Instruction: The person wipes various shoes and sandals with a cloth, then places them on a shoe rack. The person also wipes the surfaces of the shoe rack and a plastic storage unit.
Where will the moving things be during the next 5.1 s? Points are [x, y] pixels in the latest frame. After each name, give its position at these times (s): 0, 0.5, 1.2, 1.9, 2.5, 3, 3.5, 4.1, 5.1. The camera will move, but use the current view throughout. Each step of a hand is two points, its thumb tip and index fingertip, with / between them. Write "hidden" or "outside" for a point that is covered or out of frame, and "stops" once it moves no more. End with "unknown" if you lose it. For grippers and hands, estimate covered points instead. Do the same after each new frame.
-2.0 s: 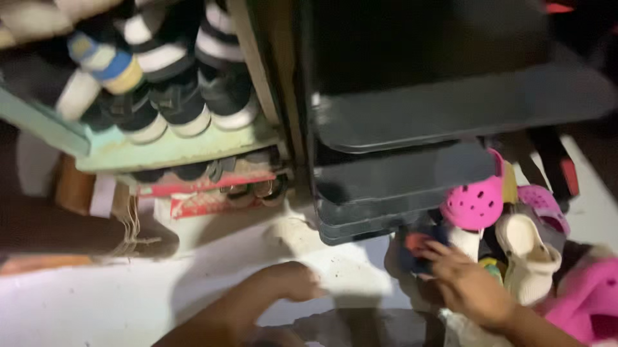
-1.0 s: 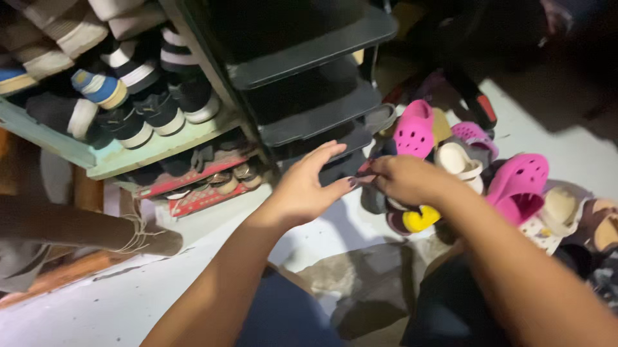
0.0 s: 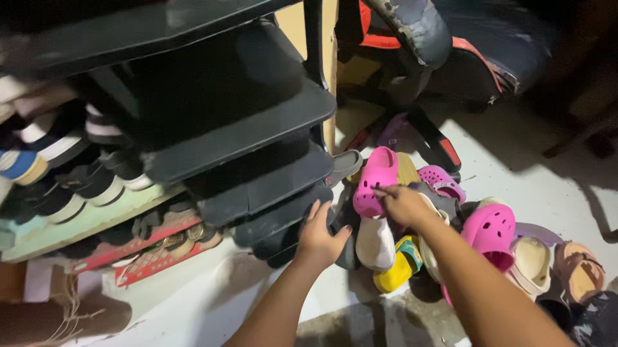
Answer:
navy and red cloth: [410, 190] [433, 180] [384, 177] [414, 210] [409, 197] [387, 222] [404, 209] [432, 215] [521, 185]
pink clog: [376, 180] [376, 180] [373, 184] [385, 203] [373, 255] [405, 230] [407, 218] [396, 199] [414, 229]
left hand: [349, 231]/[328, 202] [342, 239]/[334, 211] [343, 262]/[343, 238] [362, 238]/[353, 223] [350, 280]/[341, 247] [371, 267]/[351, 233] [372, 250]/[365, 224] [352, 229]/[369, 223] [355, 250]/[359, 228]
right hand: [384, 198]/[381, 191] [415, 181]/[412, 172] [366, 185]/[369, 174] [421, 203]/[415, 194] [401, 211]/[397, 200] [406, 227]/[401, 199] [392, 233]/[386, 220] [430, 244]/[419, 206] [515, 185]/[511, 176]

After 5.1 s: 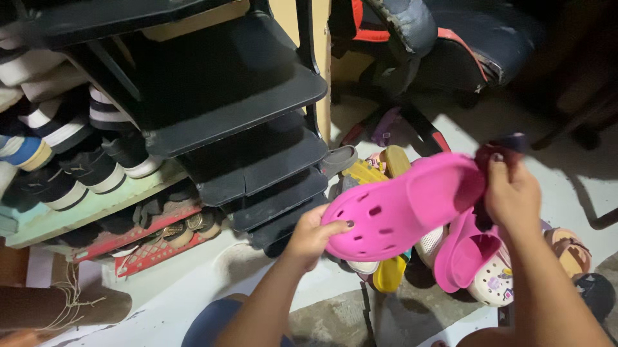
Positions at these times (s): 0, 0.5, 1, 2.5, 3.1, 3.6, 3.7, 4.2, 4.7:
navy and red cloth: [498, 164] [425, 190] [386, 211] [392, 208] [443, 208] [447, 237] [448, 227] [386, 247] [343, 212]
pink clog: [404, 207] [402, 245] [380, 245] [358, 242] [368, 239] [365, 234] [367, 225] [342, 203] [315, 186]
left hand: [349, 227]/[353, 209] [364, 250]/[355, 219] [363, 248]/[352, 214] [341, 230]/[295, 182] [331, 250]/[339, 202] [313, 228]/[320, 200] [309, 218]/[308, 195] [322, 210]/[305, 197] [318, 206]/[305, 197]
right hand: [493, 163]/[489, 156] [416, 205]/[413, 196] [391, 222]/[388, 209] [367, 225]/[366, 212] [422, 188]/[417, 187] [417, 216]/[412, 220] [421, 208]/[413, 216] [379, 213]/[370, 216] [327, 188]/[326, 187]

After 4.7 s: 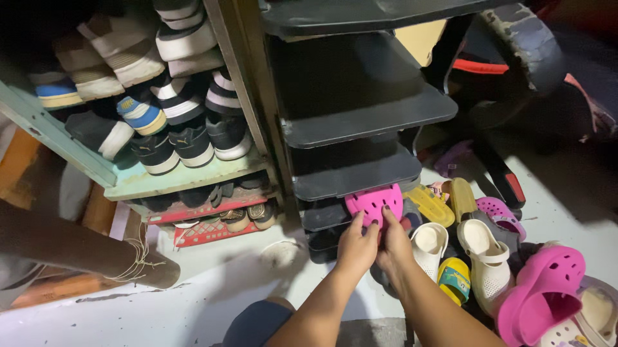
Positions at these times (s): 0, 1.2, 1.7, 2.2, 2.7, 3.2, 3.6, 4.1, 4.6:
navy and red cloth: [398, 236] [486, 272] [448, 275] [389, 217] [385, 225] [552, 276] [550, 291] [518, 250] [505, 222]
pink clog: [375, 203] [409, 237] [395, 223] [373, 195] [371, 194] [366, 199] [373, 199] stops
pink clog: [543, 294] [543, 294] [543, 294] [543, 294] [543, 294] [562, 300] [547, 295] [501, 271] [462, 274]
left hand: [376, 224]/[362, 211] [354, 218]/[336, 194] [367, 220]/[337, 194] [367, 214]/[348, 197] [372, 208]/[357, 201] [368, 215]/[348, 204] [377, 219]/[354, 194] [402, 232]/[398, 230] [411, 259]/[403, 233]
right hand: [386, 208]/[384, 207] [470, 237]/[458, 233] [442, 238]/[430, 234] [384, 189]/[382, 189] [377, 204]/[375, 205] [520, 262]/[530, 261] [533, 273]/[538, 272] [503, 261]/[497, 255] [468, 245]/[474, 250]

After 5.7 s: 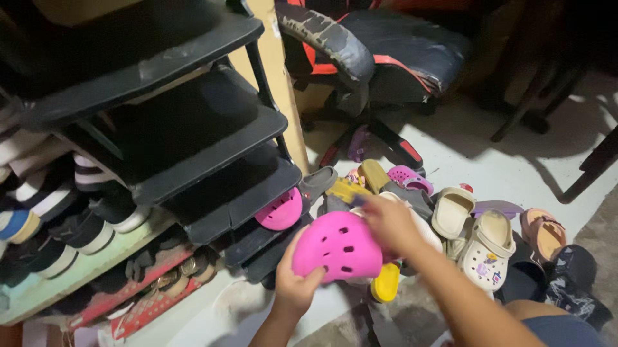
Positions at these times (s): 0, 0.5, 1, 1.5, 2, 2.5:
navy and red cloth: [372, 207] [426, 182] [320, 279] [365, 215] [357, 231] [451, 165]
pink clog: [338, 248] [345, 226] [340, 216] [353, 233] [369, 230] [363, 242]
left hand: [320, 269]/[306, 230] [297, 250]/[303, 240] [298, 251]/[319, 249] [321, 254]/[312, 239] [364, 296]/[325, 233] [340, 273]/[366, 275]
right hand: [370, 212]/[362, 200] [438, 178]/[433, 175] [320, 301]/[306, 280] [352, 228]/[358, 214] [353, 252]/[356, 234] [445, 160]/[438, 154]

